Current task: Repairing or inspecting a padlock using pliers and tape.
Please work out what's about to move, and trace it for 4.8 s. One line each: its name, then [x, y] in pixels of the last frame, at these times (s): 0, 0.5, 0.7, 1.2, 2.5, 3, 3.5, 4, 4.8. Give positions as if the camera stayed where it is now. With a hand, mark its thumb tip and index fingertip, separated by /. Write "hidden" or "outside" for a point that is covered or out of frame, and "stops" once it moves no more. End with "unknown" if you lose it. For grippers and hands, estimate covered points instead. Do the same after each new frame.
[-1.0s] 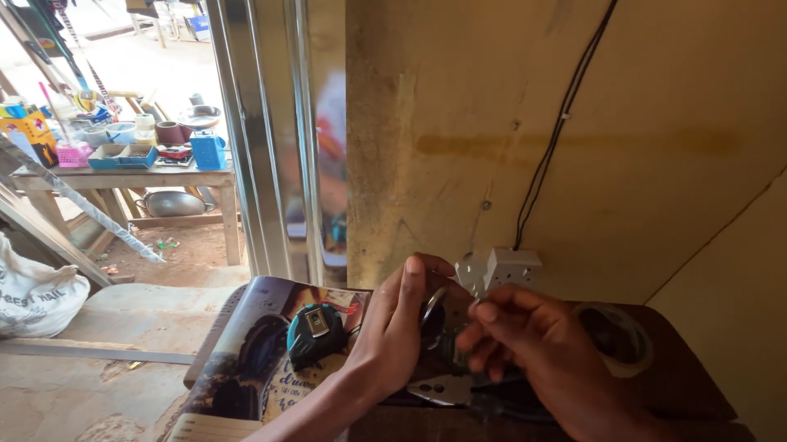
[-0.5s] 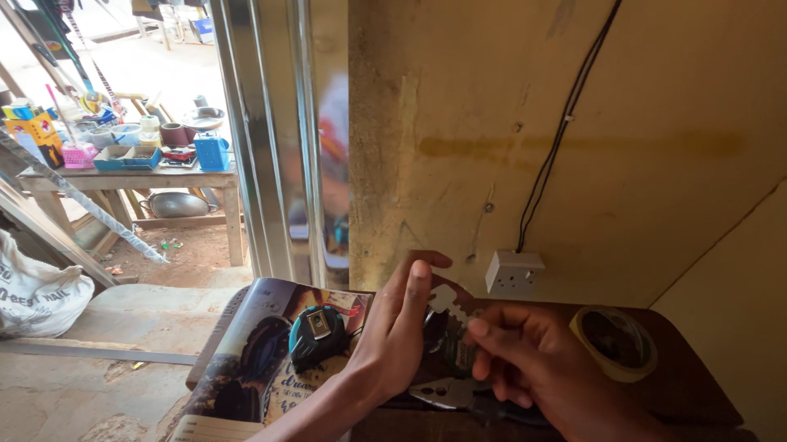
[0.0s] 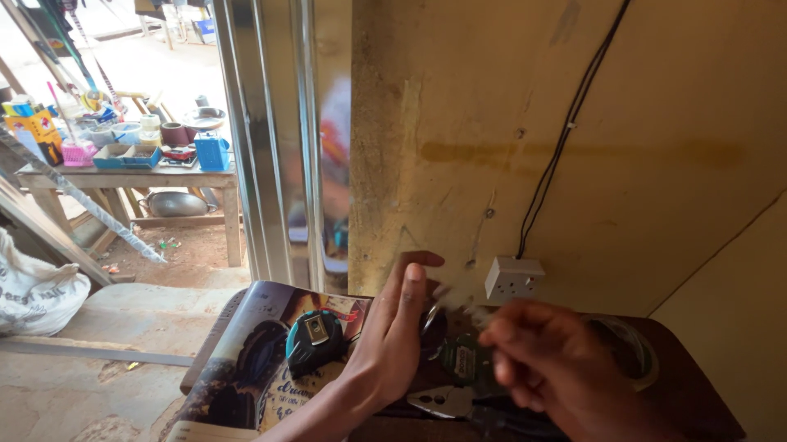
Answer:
small silver key: [465, 304] [512, 291] [445, 318] [505, 285] [485, 289] [444, 311] [464, 294] stops
left hand: [409, 266]/[442, 271] [410, 266]/[450, 294] [410, 262]/[448, 275] [405, 261]/[443, 277] [408, 265]/[448, 304] [392, 261]/[439, 285] [378, 244]/[435, 260] [391, 251]/[440, 284] [414, 266]/[442, 290]
right hand: [506, 328]/[497, 341] [527, 322]/[509, 327] [489, 333]/[481, 355] [543, 310]/[515, 318] [510, 322]/[493, 331] [489, 329]/[478, 339] [512, 302]/[498, 321] [505, 300]/[499, 319] [504, 311]/[496, 315]

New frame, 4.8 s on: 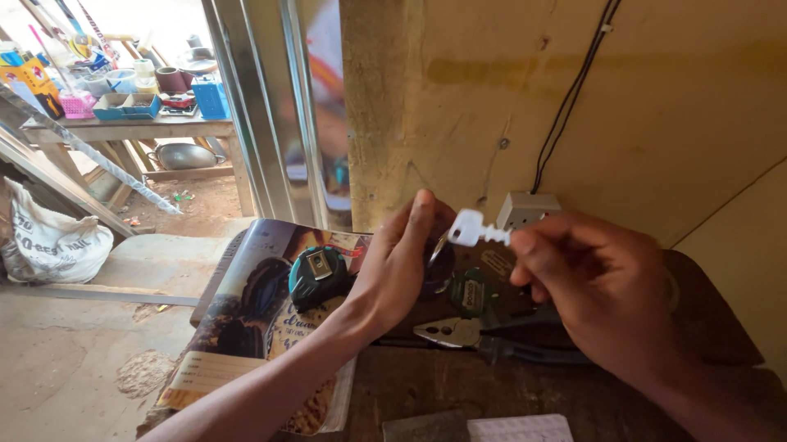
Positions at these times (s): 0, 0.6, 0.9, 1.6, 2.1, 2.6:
small silver key: [475, 230] [468, 239] [490, 218] [471, 228] [471, 236] [479, 225]
right hand: [525, 244]/[515, 249] [516, 255]/[510, 257] [541, 234]/[525, 245] [515, 242]/[501, 257] [521, 245]/[511, 254] [522, 242]/[508, 253]

